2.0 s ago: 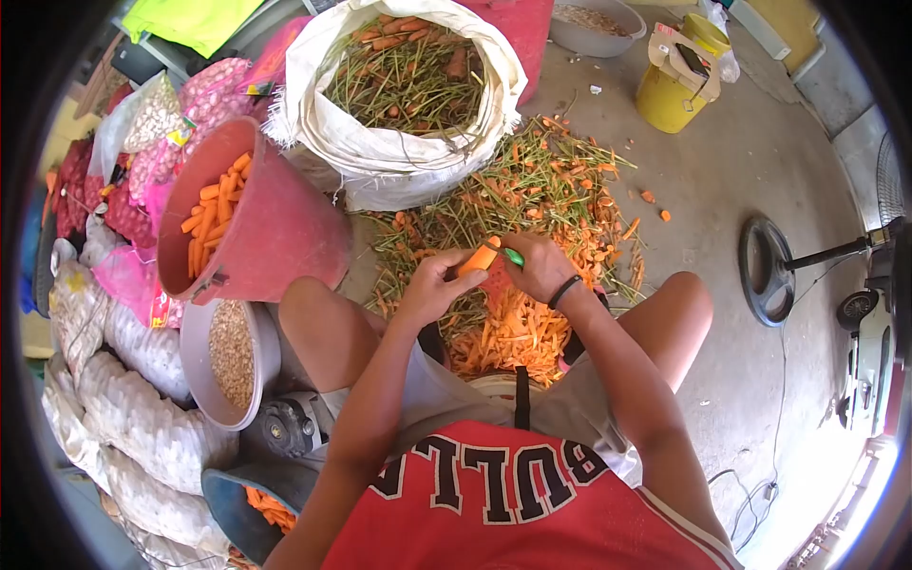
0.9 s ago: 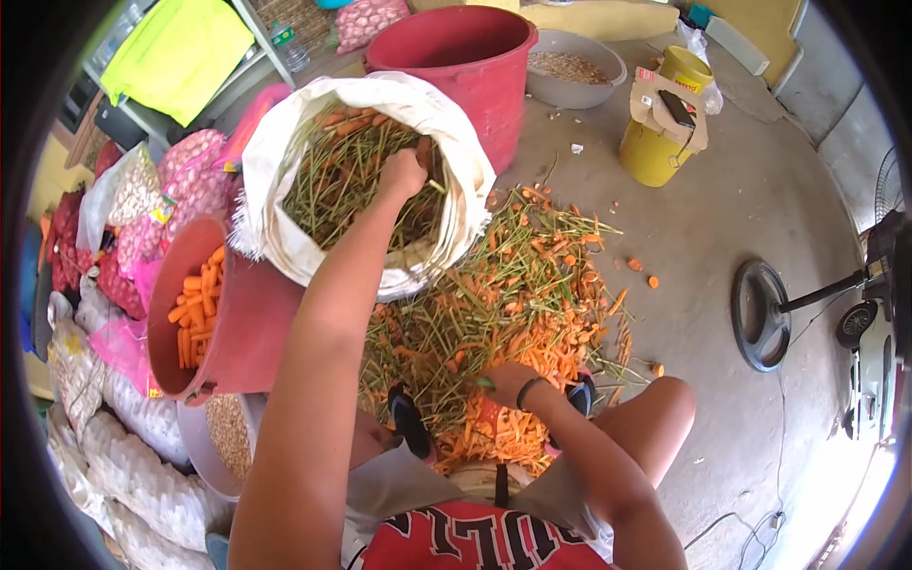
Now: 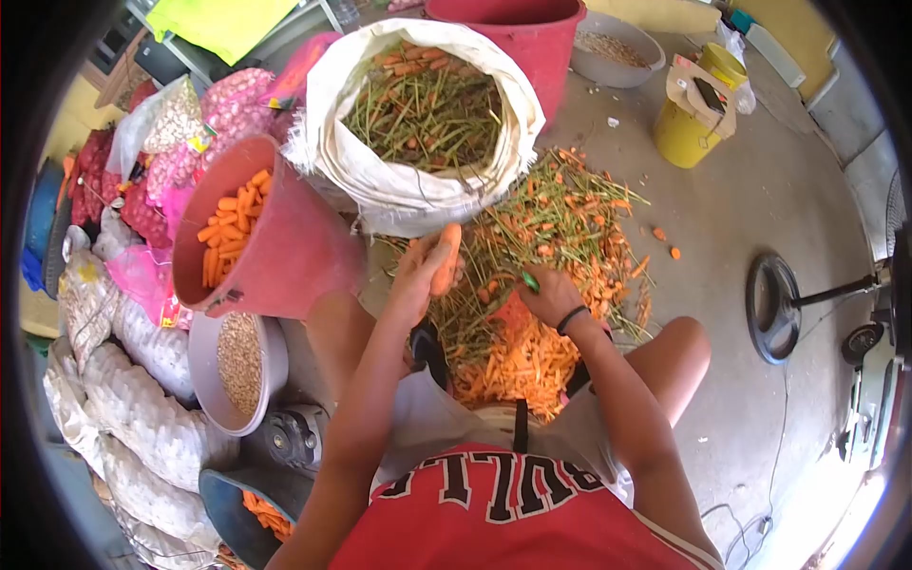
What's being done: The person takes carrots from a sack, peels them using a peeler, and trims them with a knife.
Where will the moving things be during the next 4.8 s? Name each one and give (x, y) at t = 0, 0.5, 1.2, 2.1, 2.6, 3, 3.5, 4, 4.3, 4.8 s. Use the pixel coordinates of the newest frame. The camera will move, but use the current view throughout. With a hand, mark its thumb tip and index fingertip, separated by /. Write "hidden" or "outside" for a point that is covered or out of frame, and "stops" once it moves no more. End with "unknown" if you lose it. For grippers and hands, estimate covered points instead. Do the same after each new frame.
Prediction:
green-handled knife: (526, 278) (527, 301) (547, 284) (550, 279) (553, 282) (543, 295) (544, 286) (569, 268) (554, 280) (571, 267)
orange Y-shaped peeler: (514, 309) (514, 339) (510, 304) (517, 298) (515, 302) (509, 314) (509, 307) (528, 285) (519, 305) (540, 286)
thick tapered carrot: (446, 258) (478, 315) (467, 328) (471, 340) (469, 332) (467, 330) (472, 342) (471, 334) (469, 326) (450, 323)
left hand: (446, 241)/(455, 237) (483, 312)/(488, 302) (466, 306)/(484, 298) (473, 310)/(489, 306) (471, 304)/(484, 301) (470, 305)/(485, 300) (471, 310)/(485, 307) (473, 308)/(483, 300) (465, 301)/(474, 294) (446, 294)/(455, 287)
right hand: (520, 286)/(523, 276) (520, 316)/(527, 299) (509, 309)/(526, 276) (514, 301)/(535, 271) (512, 306)/(535, 276) (502, 322)/(524, 283) (508, 311)/(527, 278) (528, 288)/(552, 259) (515, 308)/(535, 277) (538, 283)/(565, 260)

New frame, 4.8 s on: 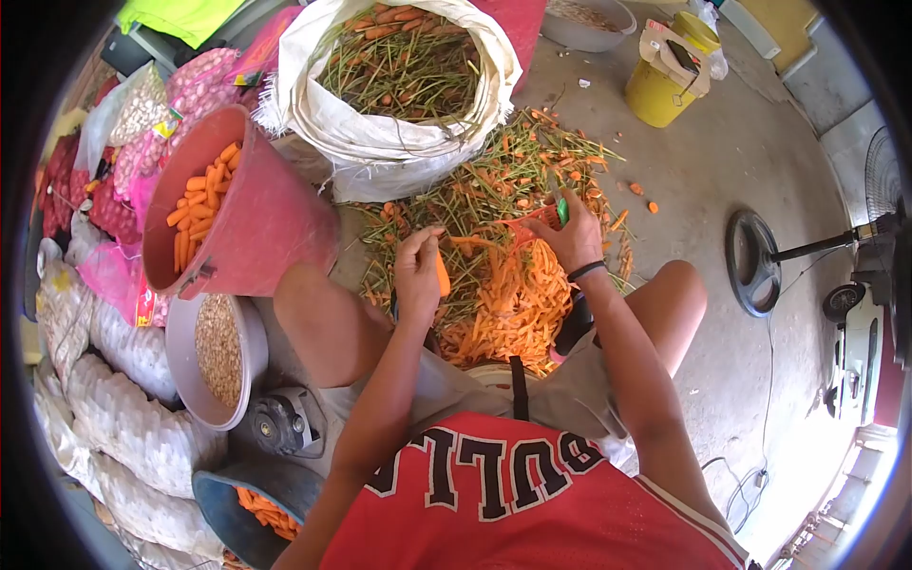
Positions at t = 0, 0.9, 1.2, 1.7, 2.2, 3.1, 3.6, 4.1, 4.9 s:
green-handled knife: (560, 205) (560, 213) (556, 217) (528, 237) (559, 203) (530, 236) (527, 242) (562, 209) (509, 239)
orange Y-shaped peeler: (530, 227) (516, 234) (514, 240) (496, 264) (519, 227) (495, 262) (494, 266) (520, 230) (455, 313)
thick tapered carrot: (439, 271) (470, 287) (466, 284) (469, 280) (468, 284) (461, 278) (466, 285) (467, 284) (449, 262)
left hand: (433, 240)/(441, 233) (487, 261)/(486, 259) (477, 254)/(480, 254) (464, 248)/(479, 247) (469, 251)/(479, 247) (464, 244)/(479, 246) (468, 253)/(484, 258) (465, 252)/(483, 258) (437, 240)/(446, 229)
right hand: (528, 223)/(554, 199) (520, 227)/(546, 202) (517, 237)/(540, 210) (499, 257)/(517, 219) (524, 224)/(548, 192) (493, 267)/(513, 226) (496, 270)/(513, 229) (524, 226)/(545, 197) (505, 254)/(517, 247)

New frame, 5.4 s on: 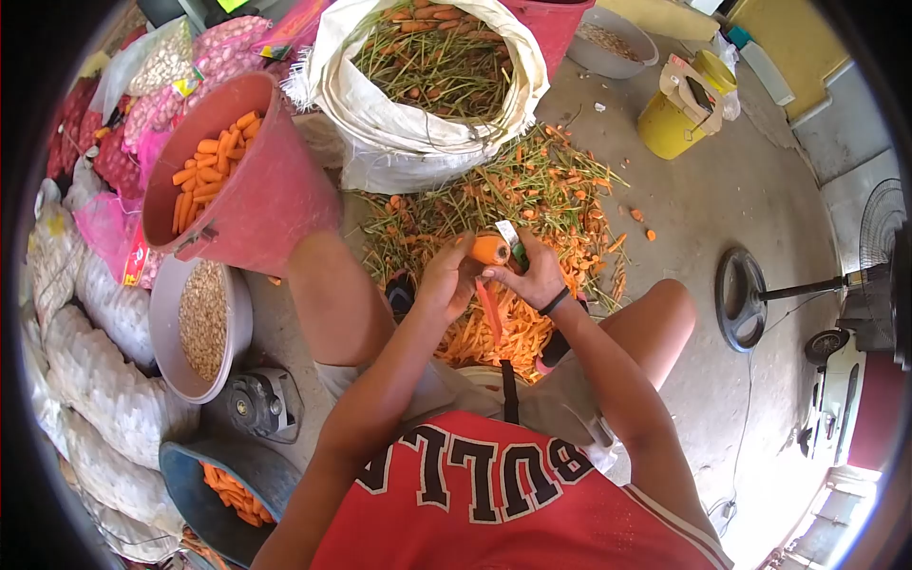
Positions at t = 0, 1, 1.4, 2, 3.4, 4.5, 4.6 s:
green-handled knife: (513, 244) (494, 281) (486, 289) (534, 305) (609, 189) (511, 256) (519, 256)
orange Y-shaped peeler: (489, 308) (472, 300) (462, 296) (448, 290) (568, 181) (497, 284) (506, 290)
thick tapered carrot: (487, 249) (449, 271) (465, 280) (441, 243) hidden hidden hidden
long carrot: hidden hidden hidden hidden (479, 54) (483, 253) (474, 259)
left hand: (467, 234)/(481, 236) (427, 243)/(445, 233) (454, 248)/(471, 243) (415, 219)/(433, 219) (479, 53)/(458, 62) (490, 251)/(489, 252) (480, 238)/(481, 233)
right hand: (482, 274)/(507, 234) (470, 323)/(488, 288) (461, 320)/(488, 296) (535, 325)/(534, 299) (592, 188)/(591, 174) (509, 267)/(514, 255) (513, 273)/(524, 255)

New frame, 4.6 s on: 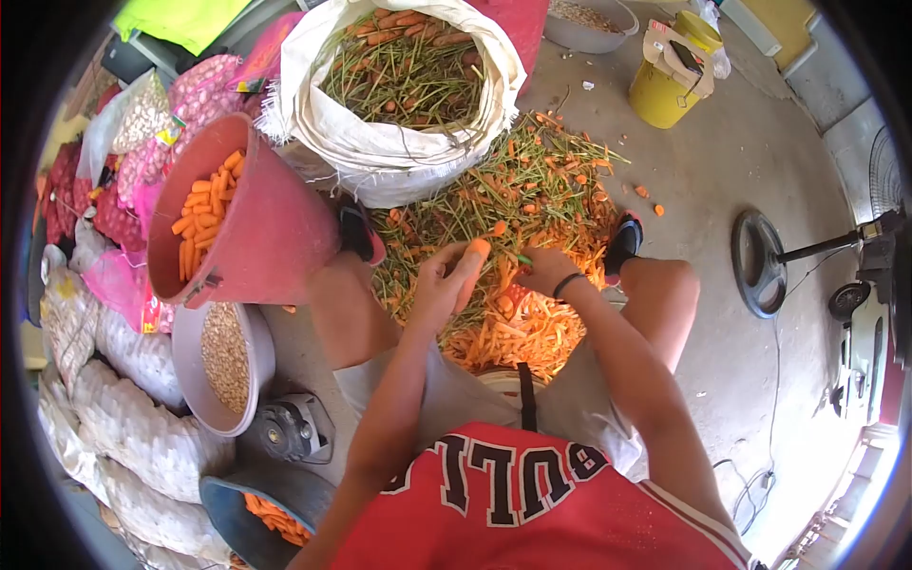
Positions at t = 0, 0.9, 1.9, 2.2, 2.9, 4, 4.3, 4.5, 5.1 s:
green-handled knife: (520, 258) (546, 222) (510, 274) (554, 224) (559, 214) (555, 219) (539, 237) (520, 264) (550, 242)
orange Y-shaped peeler: (512, 295) (513, 244) (479, 300) (515, 244) (521, 238) (517, 242) (506, 259) (493, 285) (530, 259)
long carrot: (470, 272) (468, 299) (462, 286) (463, 290) (470, 300) (470, 302) (466, 307) (464, 293) (459, 280)
left hand: (473, 250)/(475, 243) (471, 266)/(480, 259) (459, 251)/(468, 244) (461, 255)/(477, 252) (470, 265)/(484, 266) (471, 264)/(485, 270) (471, 265)/(487, 272) (467, 253)/(483, 262) (440, 278)/(436, 243)
right hand: (516, 277)/(526, 256) (514, 251)/(531, 222) (491, 289)/(501, 250) (515, 249)/(534, 217) (519, 247)/(540, 217) (523, 241)/(545, 207) (507, 258)/(525, 228) (491, 291)/(504, 257) (541, 244)/(539, 234)

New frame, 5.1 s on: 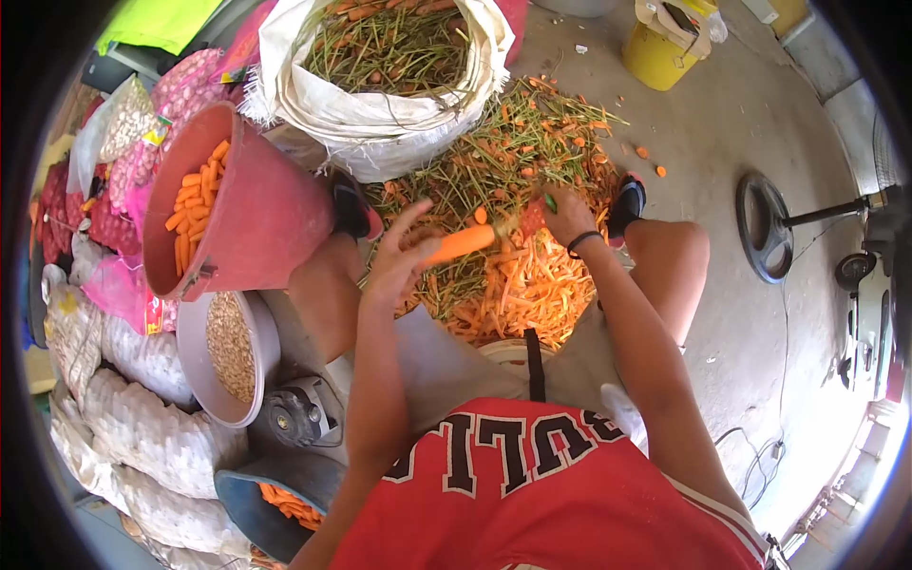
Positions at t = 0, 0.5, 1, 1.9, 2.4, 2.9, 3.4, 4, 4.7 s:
green-handled knife: (550, 202) (499, 232) (515, 252) (484, 235) (497, 226) (510, 234) (512, 232) (542, 195) (531, 211)
orange Y-shaped peeler: (530, 221) (486, 261) (516, 286) (497, 263) (502, 256) (499, 265) (479, 260) (508, 219) (500, 234)
long carrot: (456, 245) (470, 231) (428, 211) hidden hidden hidden hidden hidden hidden
slender tapered carrot: hidden hidden hidden hidden (414, 23) (492, 227) (462, 253) (469, 268) (465, 268)
left hand: (435, 244)/(430, 209) (481, 230)/(478, 225) (429, 198)/(432, 195) (458, 3)/outside (416, 15)/(421, 17) (495, 233)/(491, 228) (458, 230)/(465, 217) (469, 238)/(477, 229) (465, 236)/(474, 228)
right hand: (540, 204)/(537, 195) (494, 237)/(499, 230) (512, 263)/(514, 261) (496, 235)/(478, 228) (505, 232)/(496, 220) (508, 241)/(510, 233) (488, 264)/(499, 223) (508, 223)/(526, 186) (502, 238)/(513, 198)

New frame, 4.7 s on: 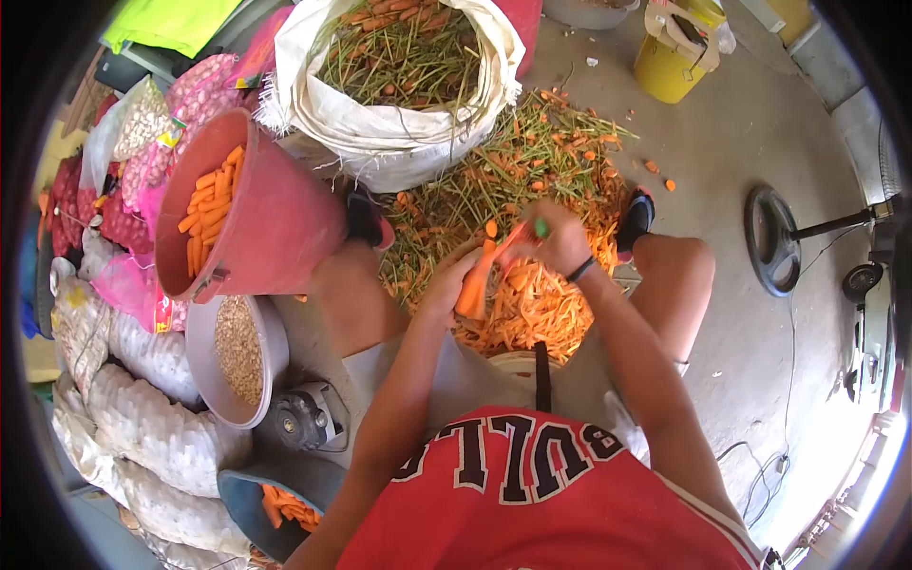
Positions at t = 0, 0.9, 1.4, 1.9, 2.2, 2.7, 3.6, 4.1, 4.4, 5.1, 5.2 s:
green-handled knife: (540, 227) (560, 207) (519, 255) (549, 215) (530, 241) (566, 201) (506, 244) (522, 243) (540, 229) (481, 264) (489, 272)
orange Y-shaped peeler: (509, 248) (522, 227) (490, 279) (516, 237) (500, 264) (531, 223) (489, 269) (501, 260) (493, 272) hidden hidden
slender tapered carrot: (475, 281) (473, 278) (471, 272) (474, 288) (474, 283) (478, 288) (486, 245) (489, 227) (464, 233) (462, 252) (465, 248)
left hand: (475, 250)/(484, 242) (471, 246)/(483, 242) (474, 239)/(486, 236) (476, 250)/(489, 251) (473, 248)/(488, 246) (479, 252)/(491, 252) (465, 222)/(468, 219) (463, 217)/(467, 212) (440, 221)/(448, 219) (448, 218)/(460, 220) (450, 214)/(461, 214)
right hand: (511, 252)/(523, 214) (521, 232)/(540, 197) (495, 274)/(508, 234) (517, 242)/(534, 206) (502, 270)/(510, 226) (537, 217)/(557, 191) (487, 271)/(514, 247) (506, 252)/(527, 247) (521, 246)/(543, 235) (459, 289)/(488, 273) (463, 285)/(486, 278)

